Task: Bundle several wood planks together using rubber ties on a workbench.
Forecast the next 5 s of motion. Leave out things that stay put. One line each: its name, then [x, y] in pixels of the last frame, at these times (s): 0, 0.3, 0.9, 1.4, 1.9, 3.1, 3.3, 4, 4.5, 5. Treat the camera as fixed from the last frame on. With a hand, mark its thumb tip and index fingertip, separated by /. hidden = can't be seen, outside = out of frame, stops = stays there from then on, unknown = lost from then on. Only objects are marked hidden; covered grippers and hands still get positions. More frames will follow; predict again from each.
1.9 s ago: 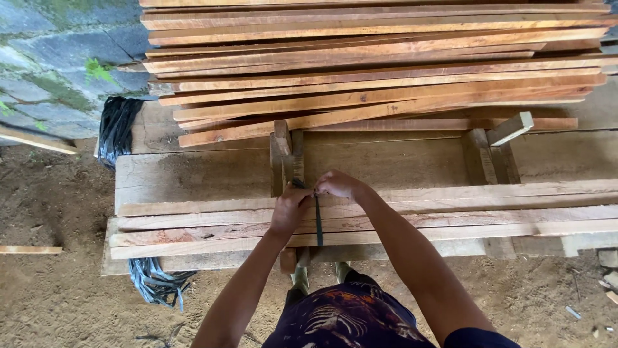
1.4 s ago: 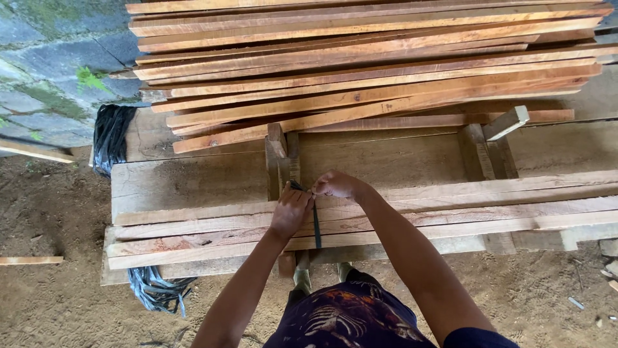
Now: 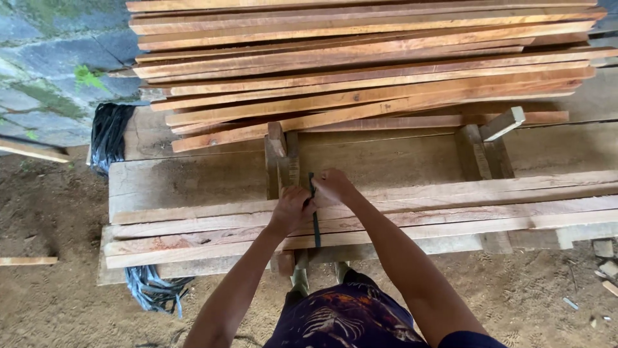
bundle of pale wood planks: [406, 213] [406, 213] [406, 213] [406, 213] [407, 216] [408, 212] [407, 210] [412, 201] stops
left hand: [313, 198]/[308, 203] [317, 205]/[310, 210] [316, 206]/[310, 210] [307, 193]/[306, 196] [252, 194]/[240, 206] [247, 213]/[238, 189] [252, 226]/[239, 201] [257, 243]/[251, 210] [212, 245]/[213, 240] [151, 251]/[138, 252]
right hand: [315, 181]/[327, 192] [314, 186]/[325, 191] [315, 179]/[321, 181] [329, 177]/[338, 182] [325, 187]/[347, 197] [329, 206]/[337, 183] [328, 208]/[336, 183] [264, 222]/[296, 197] [270, 215]/[291, 197] [276, 210]/[294, 197]

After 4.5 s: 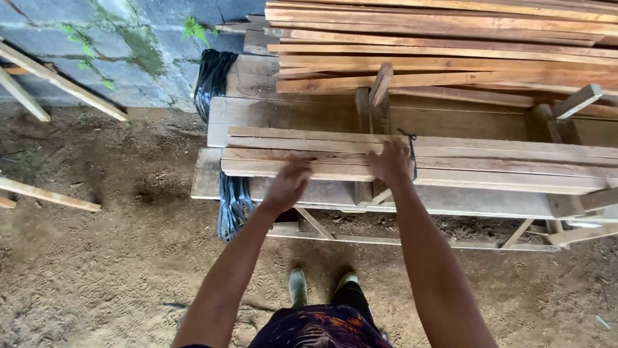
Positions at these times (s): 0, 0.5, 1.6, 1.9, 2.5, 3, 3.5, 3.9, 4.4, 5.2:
black rubber tie: hidden [225, 190] [313, 200] [377, 220] [458, 218] [510, 180] [519, 144] [581, 136] [538, 134] [562, 132]
bundle of pale wood planks: [486, 164] [486, 164] [486, 164] [486, 164] [486, 164] [486, 164] [486, 164] [486, 164] [488, 161] [507, 157]
left hand: [313, 175]/[314, 171] [237, 186]/[224, 186] [319, 208]/[315, 208] [384, 223]/[374, 214] [434, 209]/[433, 209] [505, 176]/[502, 176] [503, 138]/[503, 136] [523, 146]/[516, 141] [518, 145]/[506, 140] [522, 191]/[552, 151]
right hand: [369, 154]/[383, 144] [371, 153]/[384, 147] [365, 167]/[372, 171] [394, 232]/[383, 216] [511, 231]/[503, 223] [533, 197]/[528, 187] [563, 163]/[556, 157] [589, 145]/[585, 143] [543, 138]/[540, 144] [564, 133]/[564, 139]

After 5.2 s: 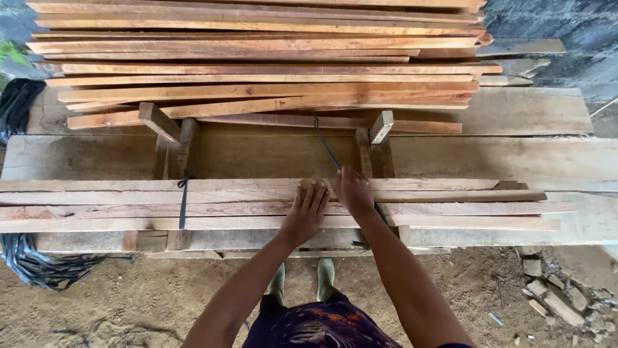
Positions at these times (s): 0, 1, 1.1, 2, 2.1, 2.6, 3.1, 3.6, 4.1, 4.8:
black rubber tie: [340, 171] [344, 169] [343, 170] [314, 170] [321, 175] [367, 205] [358, 211] [359, 200] [349, 193] [348, 199]
left hand: [319, 229]/[329, 192] [320, 260]/[321, 256] [318, 249]/[330, 234] [338, 226]/[338, 224] [339, 227]/[341, 223] [342, 238]/[354, 228] [339, 239]/[346, 233] [349, 220]/[357, 214] [345, 182]/[348, 177] [347, 176]/[345, 177]
right hand: [340, 172]/[344, 178] [349, 171]/[347, 169] [348, 172]/[345, 170] [343, 165]/[343, 165] [342, 166]/[342, 166] [349, 164]/[349, 168] [358, 194]/[354, 197] [368, 176]/[359, 169] [349, 164]/[347, 160] [352, 170]/[346, 167]

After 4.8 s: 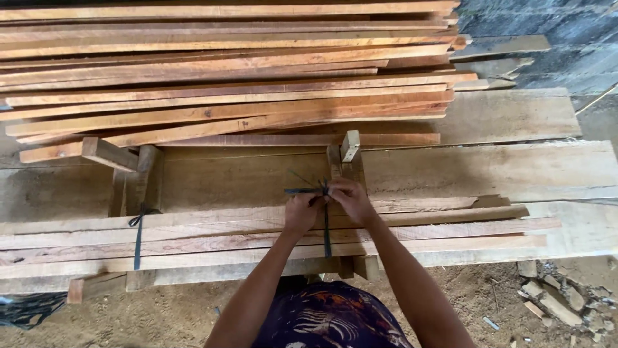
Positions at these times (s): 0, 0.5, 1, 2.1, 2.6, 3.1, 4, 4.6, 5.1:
right hand: [330, 190]/[323, 188] [328, 192]/[324, 185] [333, 187]/[330, 183] [331, 188]/[331, 195] [330, 192]/[330, 195] [332, 191]/[338, 189] [331, 200]/[332, 192] [330, 195]/[331, 187] [330, 194]/[327, 187]

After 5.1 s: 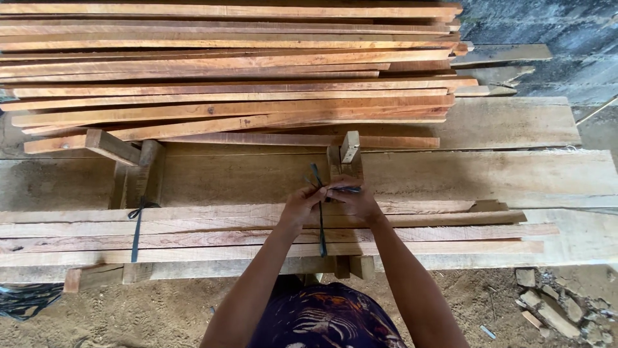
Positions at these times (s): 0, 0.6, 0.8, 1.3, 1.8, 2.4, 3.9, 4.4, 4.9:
left hand: [325, 190]/[324, 194] [322, 185]/[321, 194] [325, 190]/[323, 197] [316, 201]/[311, 214] [317, 184]/[320, 192] [316, 182]/[318, 202] [310, 189]/[312, 212] [321, 184]/[326, 205] [317, 197]/[324, 219]
right hand: [327, 193]/[325, 186] [333, 192]/[329, 183] [328, 195]/[327, 186] [332, 188]/[335, 188] [327, 181]/[327, 185] [328, 157]/[330, 162] [303, 174]/[309, 180] [348, 157]/[353, 170] [307, 168]/[314, 180]

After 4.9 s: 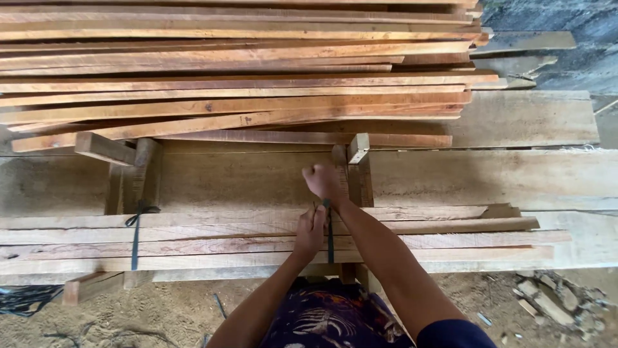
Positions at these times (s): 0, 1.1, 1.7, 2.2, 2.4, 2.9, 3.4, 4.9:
left hand: [318, 204]/[325, 226] [319, 205]/[325, 225] [317, 204]/[323, 225] [315, 185]/[320, 209] [320, 191]/[323, 212] [315, 209]/[322, 228] [316, 209]/[319, 230] [312, 202]/[324, 193]
right hand: [307, 169]/[315, 182] [317, 165]/[323, 178] [309, 184]/[312, 190] [307, 167]/[314, 179] [319, 159]/[322, 173] [305, 167]/[314, 181] [308, 187]/[309, 193] [334, 233]/[326, 220]

